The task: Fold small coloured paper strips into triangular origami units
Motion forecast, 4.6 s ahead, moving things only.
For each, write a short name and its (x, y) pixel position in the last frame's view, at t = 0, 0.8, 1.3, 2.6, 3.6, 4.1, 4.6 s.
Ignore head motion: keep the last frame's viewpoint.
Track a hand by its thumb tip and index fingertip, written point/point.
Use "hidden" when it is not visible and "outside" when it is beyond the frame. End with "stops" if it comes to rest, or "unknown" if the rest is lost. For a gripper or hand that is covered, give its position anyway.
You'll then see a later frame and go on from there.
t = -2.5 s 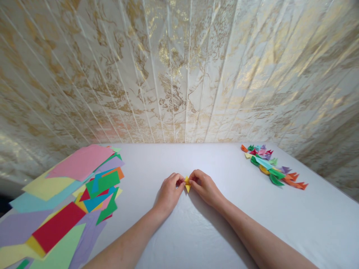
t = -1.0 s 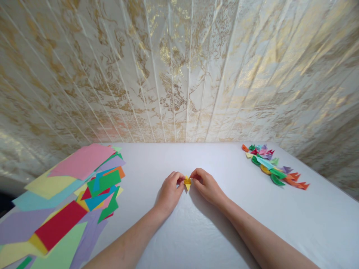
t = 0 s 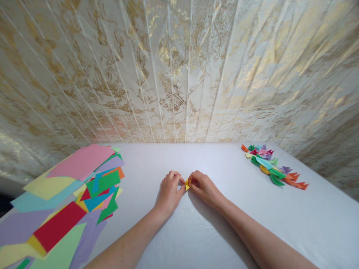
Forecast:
left hand: (183, 185)/(185, 184) (182, 183)/(184, 183) (183, 183)/(185, 183) (184, 182)/(187, 182) (190, 184)/(190, 185) (190, 184)/(190, 185) (187, 180)/(189, 181)
right hand: (192, 184)/(189, 185) (190, 184)/(187, 182) (192, 183)/(189, 183) (189, 181)/(188, 180) (187, 181)/(191, 182) (187, 181)/(191, 182) (192, 177)/(191, 174)

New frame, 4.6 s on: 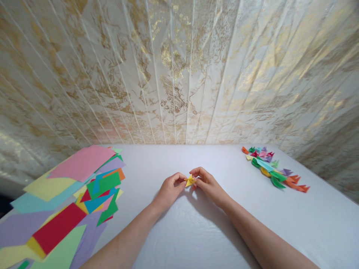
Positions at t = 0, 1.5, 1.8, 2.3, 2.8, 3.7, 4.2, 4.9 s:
left hand: (187, 182)/(189, 183) (189, 186)/(192, 187) (188, 184)/(192, 185) (188, 183)/(190, 182) (187, 187)/(190, 182) (184, 190)/(187, 190) stops
right hand: (192, 179)/(192, 176) (192, 182)/(191, 185) (193, 178)/(192, 180) (193, 181)/(191, 182) (194, 182)/(192, 185) (193, 186)/(192, 188) stops

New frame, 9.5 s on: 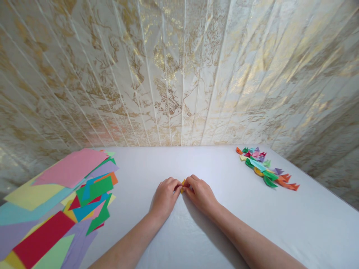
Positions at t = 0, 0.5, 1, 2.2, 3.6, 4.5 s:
right hand: (186, 187)/(184, 188) (186, 187)/(185, 188) (186, 187)/(184, 188) (189, 188)/(184, 189) (193, 190)/(186, 188) (190, 191)/(186, 187)

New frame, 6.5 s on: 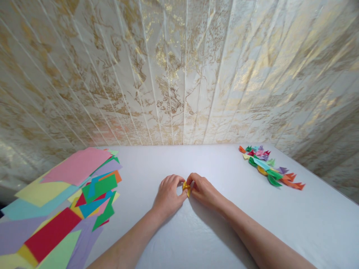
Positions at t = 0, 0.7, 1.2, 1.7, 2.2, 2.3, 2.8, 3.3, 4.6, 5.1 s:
small yellow origami piece: (187, 188) (186, 188) (186, 187) (186, 187) (185, 188) (186, 188) (186, 188) (186, 189) (281, 153) (274, 156)
left hand: (184, 190)/(185, 184) (179, 189)/(184, 184) (181, 190)/(183, 185) (182, 190)/(184, 186) (176, 189)/(182, 185) (175, 189)/(182, 185) (178, 189)/(182, 185) (176, 186)/(181, 182) stops
right hand: (192, 189)/(188, 187) (195, 189)/(190, 187) (195, 187)/(191, 186) (195, 187)/(191, 186) (195, 187)/(191, 187) (195, 188)/(192, 187) (194, 188)/(191, 186) (190, 186)/(189, 186) (286, 154)/(284, 154) (279, 156)/(277, 156)

